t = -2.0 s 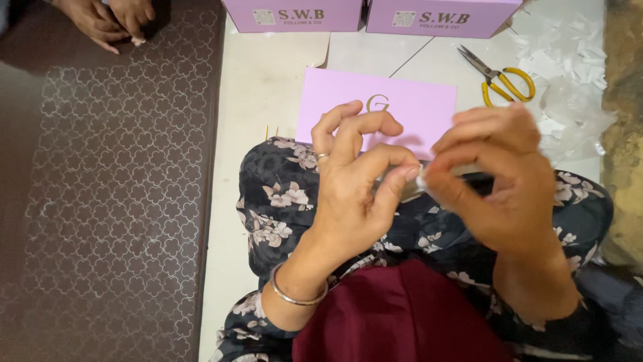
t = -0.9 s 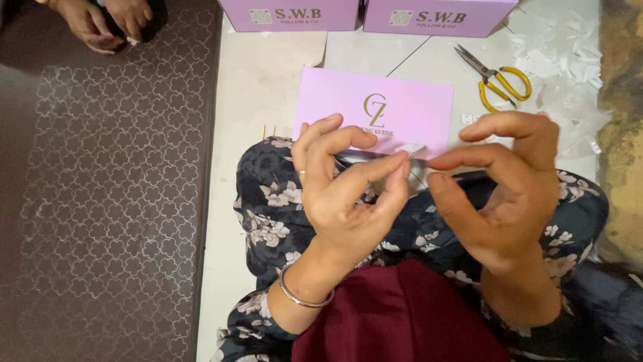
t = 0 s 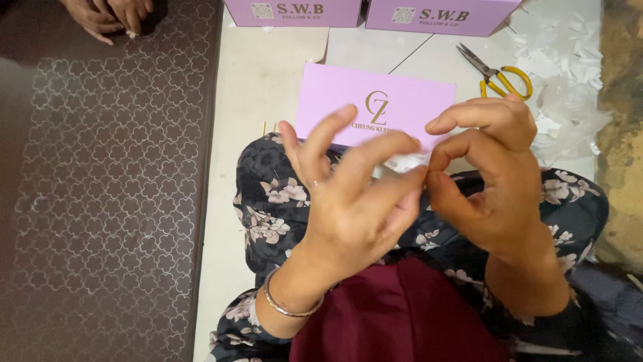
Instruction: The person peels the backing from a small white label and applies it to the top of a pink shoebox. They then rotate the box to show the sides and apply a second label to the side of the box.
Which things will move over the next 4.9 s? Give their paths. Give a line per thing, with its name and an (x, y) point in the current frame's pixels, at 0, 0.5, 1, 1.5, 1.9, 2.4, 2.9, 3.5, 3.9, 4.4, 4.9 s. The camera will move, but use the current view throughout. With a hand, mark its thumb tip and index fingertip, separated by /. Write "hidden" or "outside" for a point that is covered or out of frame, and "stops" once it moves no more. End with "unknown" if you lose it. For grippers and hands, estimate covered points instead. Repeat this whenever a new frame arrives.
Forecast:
white printed label: (406, 162) (427, 127) (386, 117) (375, 109) (363, 112) (367, 124) (411, 69) (402, 52) (391, 56) (403, 32) (405, 15)
left hand: (414, 177)/(418, 173) (423, 143)/(431, 137) (386, 128)/(397, 124) (374, 119)/(384, 117) (367, 118)/(374, 116) (343, 130)/(350, 129) (394, 85)/(399, 82) (390, 58)/(398, 53) (385, 55)/(390, 50) (388, 39)/(384, 36) (384, 18)/(383, 11)
right hand: (427, 174)/(439, 169) (436, 139)/(449, 136) (401, 123)/(414, 124) (391, 116)/(403, 114) (380, 116)/(391, 115) (379, 111)/(388, 109) (417, 82)/(427, 73) (403, 54)/(416, 43) (397, 53)/(411, 43) (425, 21)/(431, 14) (431, 16)/outside

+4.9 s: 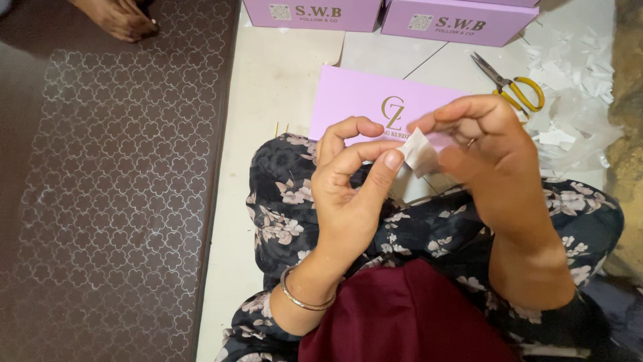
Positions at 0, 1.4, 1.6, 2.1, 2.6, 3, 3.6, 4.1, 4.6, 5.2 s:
white printed label: (418, 153) (427, 154) (443, 155) (437, 152) (443, 100) (371, 99) (357, 117) (372, 109) (359, 99) (374, 119)
left hand: (399, 159)/(398, 149) (410, 154)/(410, 152) (421, 161)/(424, 156) (422, 158)/(423, 153) (428, 137)/(426, 131) (397, 141)/(395, 139) (386, 142)/(382, 142) (378, 150)/(372, 148) (372, 154)/(361, 137) (357, 135)/(351, 128)
right hand: (442, 153)/(454, 119) (443, 154)/(454, 92) (453, 153)/(468, 88) (458, 142)/(482, 84) (448, 134)/(512, 83) (411, 140)/(455, 102) (403, 140)/(449, 95) (395, 142)/(437, 94) (387, 142)/(432, 101) (392, 128)/(439, 99)

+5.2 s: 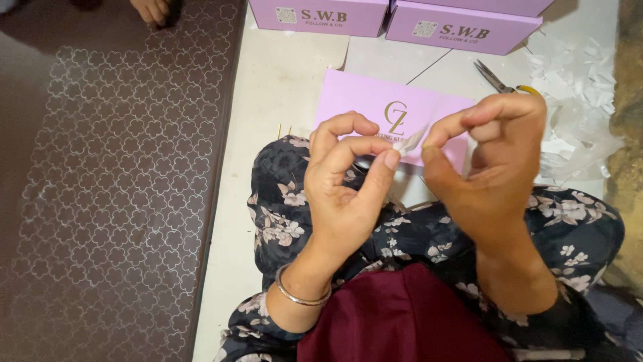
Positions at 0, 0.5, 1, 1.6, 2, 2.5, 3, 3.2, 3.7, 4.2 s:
white printed label: (411, 141) (423, 101) (404, 94) (331, 90) (306, 89) (334, 119) (350, 109) (358, 118) (353, 139) (326, 133)
translucent backing paper strip: hidden hidden hidden hidden hidden hidden hidden hidden (377, 130) (453, 106)
left hand: (394, 156)/(389, 149) (407, 152)/(404, 140) (404, 143)/(400, 132) (338, 90)/(333, 88) (306, 99)/(302, 100) (323, 137)/(319, 130) (337, 151)/(333, 145) (334, 150)/(329, 146) (331, 149)/(329, 143) (310, 144)/(309, 138)
right hand: (425, 148)/(478, 124) (422, 153)/(484, 114) (415, 140)/(476, 97) (353, 161)/(332, 137) (294, 208)/(278, 206) (341, 142)/(348, 131) (354, 147)/(362, 149) (359, 146)/(367, 148) (384, 131)/(393, 132) (452, 114)/(457, 117)

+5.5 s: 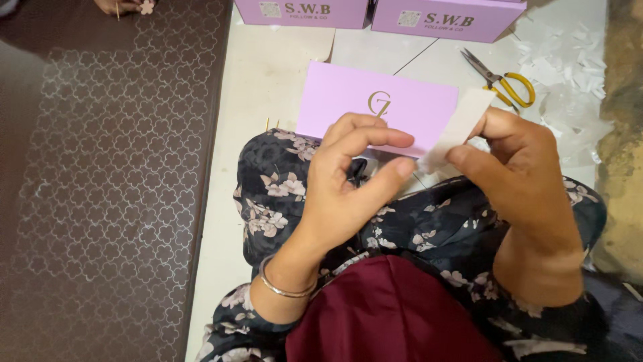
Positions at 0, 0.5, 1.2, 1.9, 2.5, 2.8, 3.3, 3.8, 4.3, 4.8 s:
white printed label: (457, 130) (414, 141) (400, 124) (410, 132) (407, 141) (399, 136) (409, 127) (384, 120) (324, 105) (308, 116)
translucent backing paper strip: hidden hidden hidden hidden hidden hidden hidden (430, 107) (524, 54) hidden
left hand: (404, 169)/(405, 145) (395, 164)/(393, 158) (392, 156)/(387, 153) (388, 165)/(384, 161) (383, 156)/(375, 155) (377, 153)/(369, 153) (382, 149)/(375, 152) (358, 138)/(351, 144) (323, 135)/(326, 134) (312, 140)/(316, 140)
right hand: (461, 152)/(445, 141) (444, 136)/(439, 128) (403, 155)/(413, 146) (413, 158)/(417, 156) (418, 145)/(432, 149) (423, 137)/(426, 136) (407, 128)/(425, 123) (435, 104)/(448, 100) (512, 76)/(523, 80) (530, 118)/(541, 111)

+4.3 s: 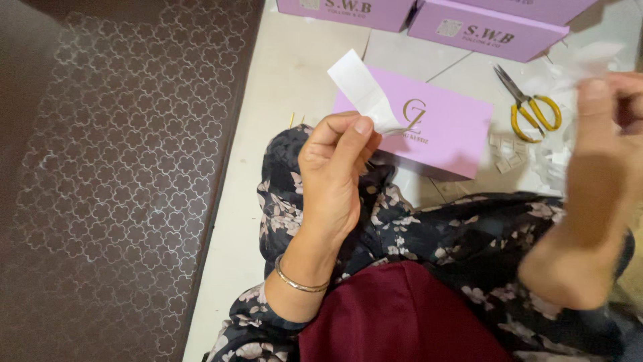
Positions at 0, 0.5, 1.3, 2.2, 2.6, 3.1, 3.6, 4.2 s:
white printed label: (366, 93) (341, 103) (375, 129) (373, 159) (381, 163) (377, 168) (370, 174) (366, 160)
left hand: (361, 125)/(363, 124) (343, 131)/(347, 131) (368, 144)/(369, 141) (358, 161)/(355, 167) (356, 174)/(373, 168) (357, 171)/(362, 166) (352, 160)/(352, 141) (358, 169)/(360, 158)
right hand: (576, 83)/(584, 89) (569, 133)/(579, 126) (394, 165)/(399, 166) (419, 163)/(405, 168) (414, 184)/(397, 180) (407, 179)/(411, 183) (395, 177)/(402, 164) (375, 165)/(373, 146)

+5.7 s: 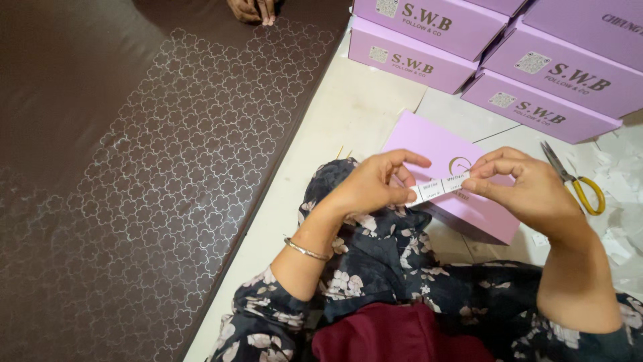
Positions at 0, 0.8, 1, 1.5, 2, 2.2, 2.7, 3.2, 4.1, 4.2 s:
white printed label: (438, 188) (451, 200) (458, 210) (527, 204) (571, 205) (586, 205) (506, 209) (563, 238) (533, 224) (528, 227)
pink shoebox with gold CZ logo: (457, 176) (457, 176) (457, 176) (387, 181) (401, 151) (442, 148) (408, 151) (417, 163) (407, 175) (408, 176)
left hand: (414, 200)/(429, 166) (443, 224)/(435, 194) (449, 231)/(441, 201) (407, 231)/(434, 203) (409, 203)/(426, 153) (415, 198)/(421, 155) (413, 207)/(417, 187) (393, 234)/(399, 205) (389, 204)/(387, 193) (397, 202)/(392, 189)
right hand: (470, 187)/(474, 181) (465, 214)/(460, 207) (465, 217)/(465, 213) (528, 215)/(526, 209) (544, 217)/(563, 206) (533, 212)/(566, 204) (431, 220)/(483, 212) (453, 238)/(543, 242) (428, 246)/(520, 231) (425, 245)/(515, 233)

